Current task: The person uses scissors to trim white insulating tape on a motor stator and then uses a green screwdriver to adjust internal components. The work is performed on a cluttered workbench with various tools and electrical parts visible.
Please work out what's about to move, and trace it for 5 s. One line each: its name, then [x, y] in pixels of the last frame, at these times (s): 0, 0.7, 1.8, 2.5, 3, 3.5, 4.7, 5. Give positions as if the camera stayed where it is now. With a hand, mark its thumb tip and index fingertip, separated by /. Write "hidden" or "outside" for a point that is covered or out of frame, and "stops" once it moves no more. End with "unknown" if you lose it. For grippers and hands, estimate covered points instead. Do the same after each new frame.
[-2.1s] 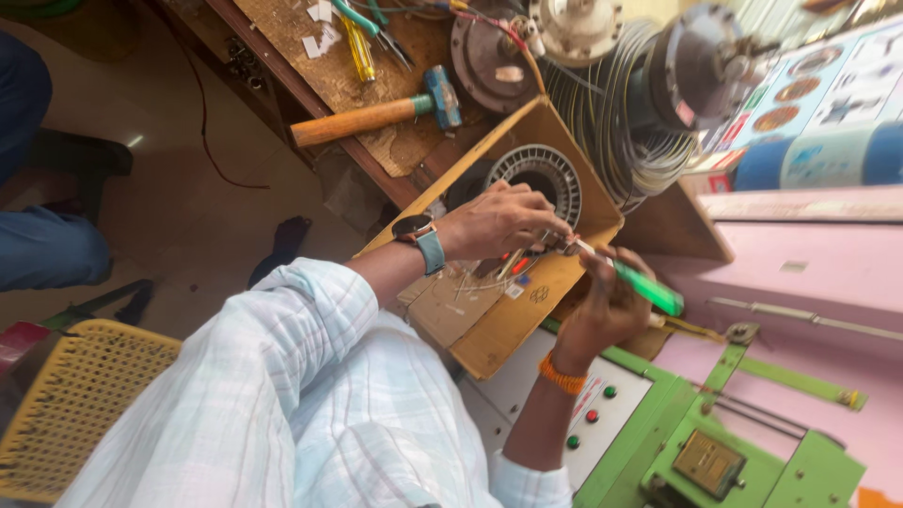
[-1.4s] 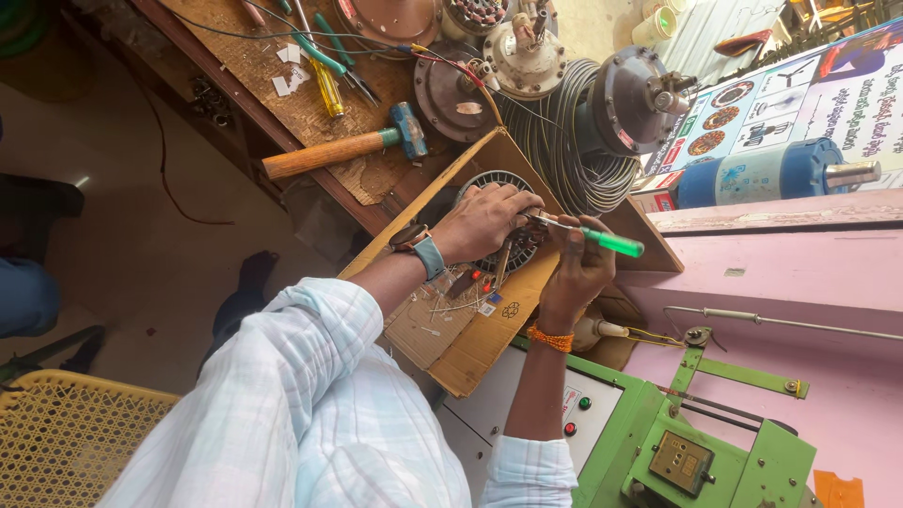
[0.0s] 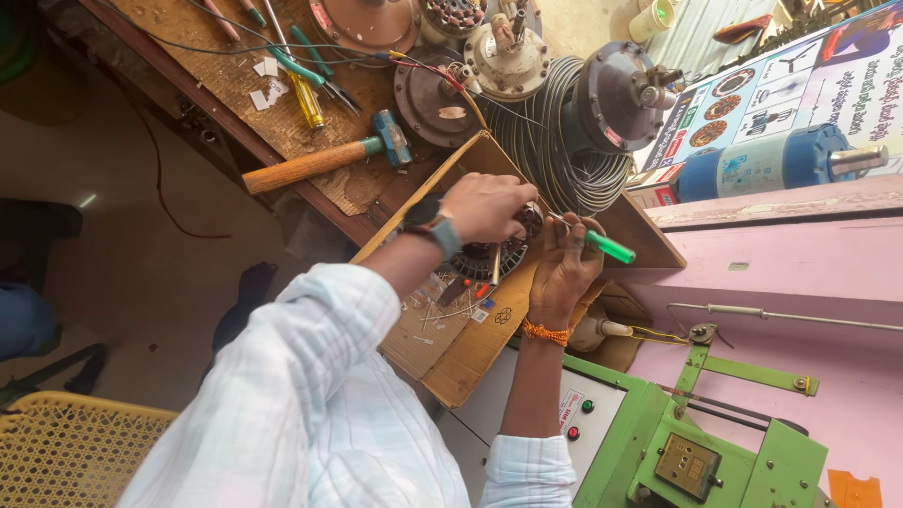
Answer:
green-handled screwdriver: [598, 240] [586, 241] [565, 241] [552, 243] [569, 246] [589, 261] [627, 259] [553, 229]
copper-wound stator on shaft: [526, 222] [511, 216] [504, 226] [505, 216] [512, 217] [516, 218] [516, 238] [512, 243]
left hand: [517, 231]/[519, 205] [513, 232]/[515, 209] [509, 238]/[515, 216] [515, 231]/[524, 209] [519, 233]/[524, 213] [522, 232]/[526, 211] [506, 253]/[528, 232] [505, 258]/[527, 237]
right hand: [578, 225]/[584, 216] [549, 227]/[561, 219] [530, 229]/[535, 225] [526, 229]/[530, 223] [538, 228]/[543, 222] [564, 244]/[570, 236] [605, 249]/[605, 244] [544, 245]/[545, 238]

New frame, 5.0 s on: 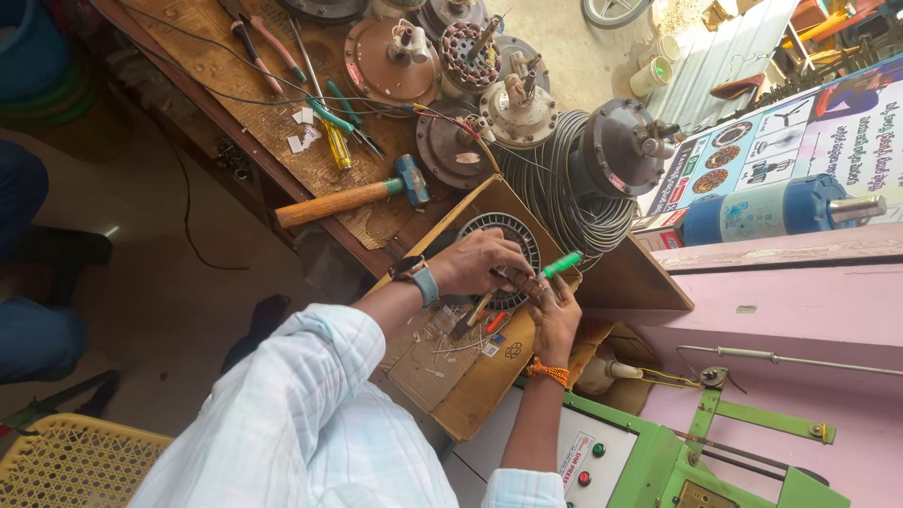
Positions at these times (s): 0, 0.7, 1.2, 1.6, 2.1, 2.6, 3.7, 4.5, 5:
copper-wound stator on shaft: [516, 279] [521, 277] [526, 274] [510, 257] stops
small white insulation piece: hidden hidden hidden hidden hidden hidden [492, 377] [504, 361] [512, 350]
left hand: [509, 293]/[531, 274] [514, 289]/[536, 272] [523, 287]/[537, 271] [450, 228]/[446, 218] [374, 263]/[377, 278] [429, 294]/[427, 293] [485, 378]/[488, 367] [502, 380]/[502, 381] [520, 355]/[517, 349]
right hand: [547, 283]/[549, 276] [525, 292]/[535, 265] [524, 282]/[535, 252] [443, 338]/[440, 332] [413, 276]/[419, 262] [427, 311]/[429, 306] [484, 373]/[487, 380] [497, 352]/[495, 356] [466, 363]/[480, 359]

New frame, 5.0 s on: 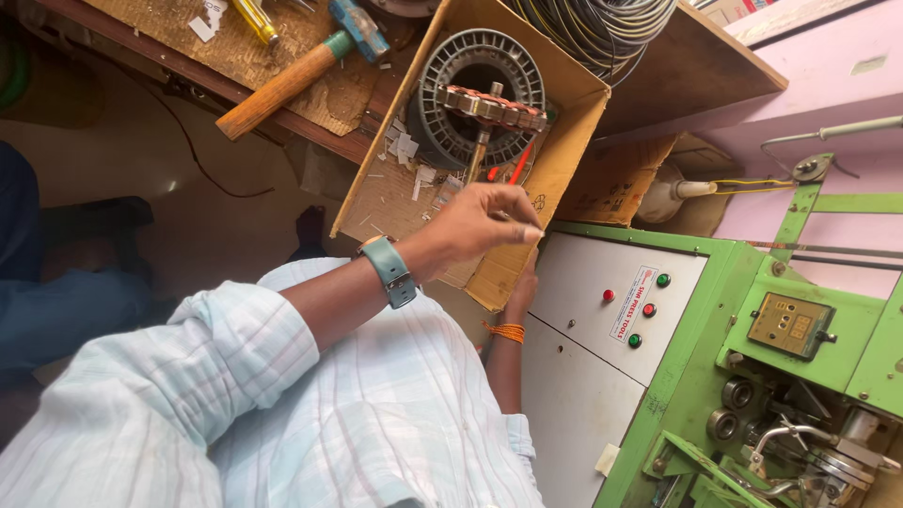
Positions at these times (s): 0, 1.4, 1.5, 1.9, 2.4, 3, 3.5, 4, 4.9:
steel scissors: hidden [536, 263] [536, 264] [525, 261] [652, 286] [642, 272] [661, 279] [680, 239] [533, 228]
small white insulation piece: [533, 233] [542, 223] [541, 223] [527, 219] [535, 229] [563, 223] [573, 228] [568, 237] [538, 180]
left hand: [543, 237]/[541, 230] [549, 200]/[543, 207] [546, 203]/[542, 208] [535, 199]/[528, 204] [531, 210]/[530, 215] [559, 206]/[541, 211] [564, 235]/[553, 238] [563, 256]/[592, 235] [543, 158]/[541, 157]
right hand: [506, 247]/[523, 238] [520, 351]/[490, 288] [518, 351]/[491, 289] [514, 341]/[484, 293] [574, 271]/[602, 234] [559, 237]/[585, 223] [579, 236]/[614, 241] [582, 249]/[600, 225] [516, 317]/[488, 255]

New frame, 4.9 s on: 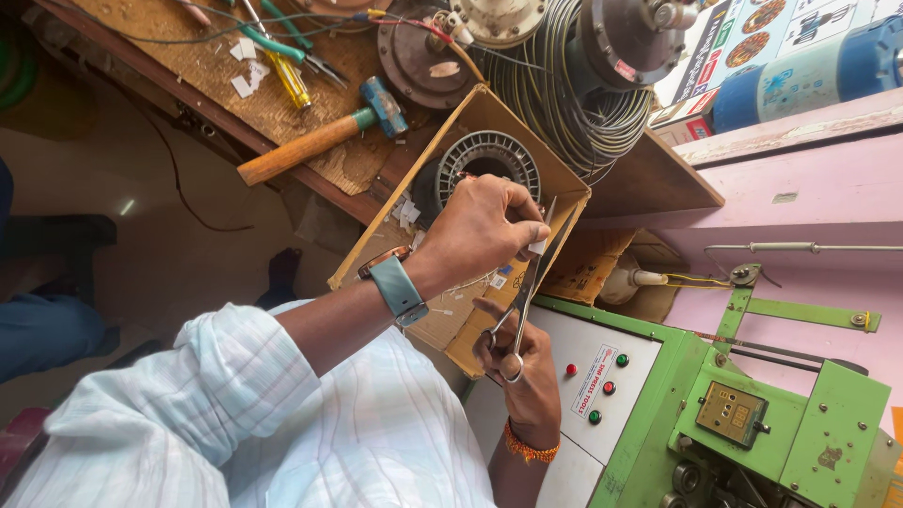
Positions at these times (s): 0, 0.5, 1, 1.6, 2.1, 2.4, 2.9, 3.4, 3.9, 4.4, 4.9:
steel scissors: [526, 286] [528, 288] [530, 287] [517, 290] [539, 295] [557, 302] [528, 302] [527, 304] [524, 304] [517, 306] [510, 305]
small white insulation piece: [538, 246] [539, 247] [538, 253] [523, 252] [527, 242] [518, 224] [529, 252] [544, 258] [541, 255] [535, 256] [525, 253]
left hand: [545, 228]/[541, 227] [544, 232]/[540, 233] [543, 236]/[539, 236] [526, 234]/[520, 236] [530, 225]/[528, 230] [516, 227]/[533, 211] [527, 237]/[538, 201] [546, 248]/[552, 210] [545, 244]/[541, 239] [534, 241]/[532, 244] [524, 242]/[522, 246]
right hand: [511, 365]/[478, 307] [511, 364]/[478, 302] [514, 368]/[484, 306] [504, 369]/[476, 314] [516, 366]/[489, 312] [537, 372]/[507, 302] [493, 373]/[479, 309] [491, 383]/[475, 333] [489, 378]/[475, 330] [486, 382]/[470, 335] [488, 385]/[463, 339]

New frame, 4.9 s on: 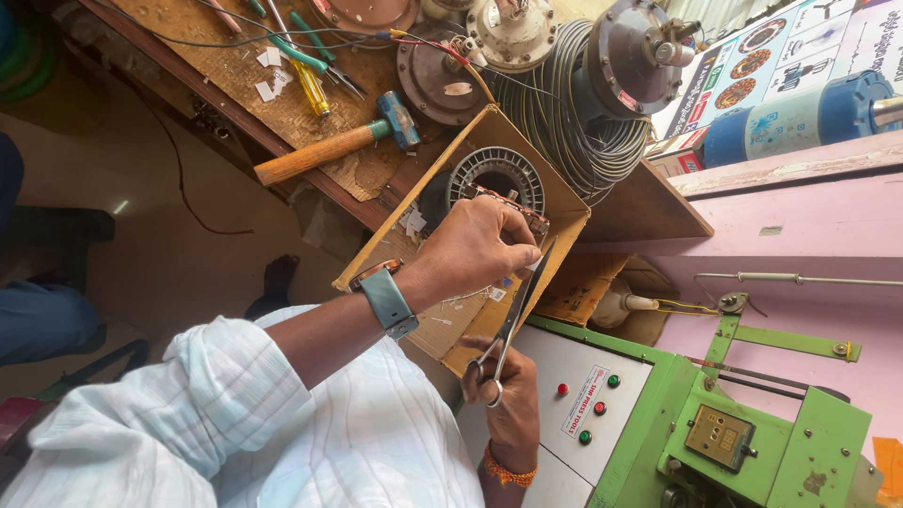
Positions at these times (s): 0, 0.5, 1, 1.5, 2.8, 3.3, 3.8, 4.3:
steel scissors: [516, 312] [514, 330] [457, 290] hidden [451, 269] stops
small white insulation piece: [533, 262] [526, 262] [498, 235] [484, 274] [535, 326] [539, 335] [534, 331] hidden
left hand: [533, 252]/[530, 256] [529, 248]/[525, 255] [496, 238]/[486, 236] [479, 269]/[478, 262] [533, 322]/[525, 312] [537, 334]/[529, 334] [532, 327]/[526, 322] [522, 309]/[525, 304]
right hand: [490, 390]/[466, 345] [491, 375]/[475, 357] [446, 290]/[452, 288] [488, 303]/[481, 294] [541, 328]/[547, 322] [538, 337]/[554, 342] [533, 334]/[546, 334] [542, 312]/[540, 303]

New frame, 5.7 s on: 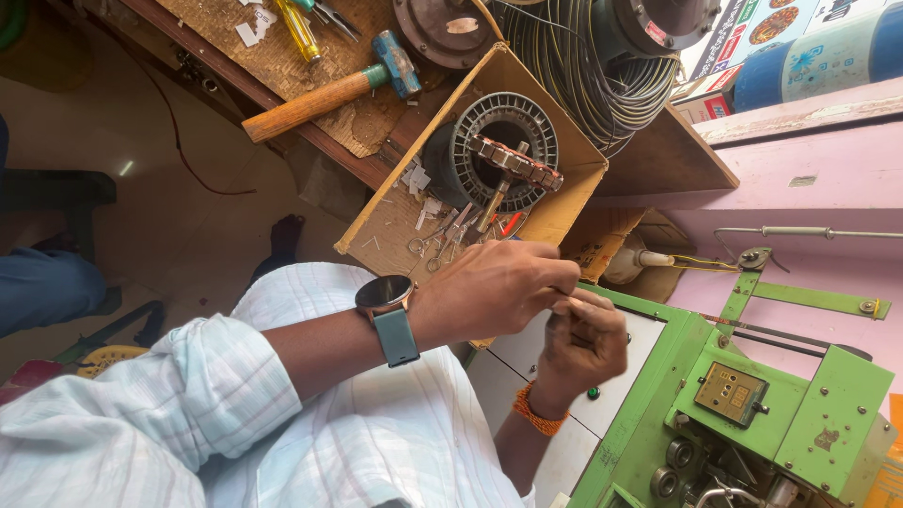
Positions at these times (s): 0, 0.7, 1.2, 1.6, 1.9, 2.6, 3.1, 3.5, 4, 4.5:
copper-wound stator on shaft: [515, 162] [515, 162] [515, 162] [515, 162] [515, 162] [533, 161] [543, 160] [535, 155] [534, 151] [514, 170]
small white insulation piece: [567, 299] [573, 296] [572, 301] [571, 305] [570, 308] [584, 291] [583, 227] [562, 164] [565, 161] [622, 218]
left hand: [562, 302]/[556, 292] [567, 297]/[555, 289] [558, 298]/[555, 284] [562, 297]/[555, 283] [562, 323]/[571, 309] [514, 228]/[559, 193] [537, 165]/[580, 117] [532, 165]/[580, 95] [537, 170]/[555, 127] [504, 155]/[563, 147]
right hand: [559, 303]/[576, 306] [578, 302]/[584, 297] [576, 294]/[573, 283] [568, 301]/[572, 296] [586, 318]/[579, 311] [583, 307]/[579, 291] [583, 231]/[592, 229] [564, 163]/[570, 160] [568, 165]/[573, 162] [619, 218]/[624, 216]

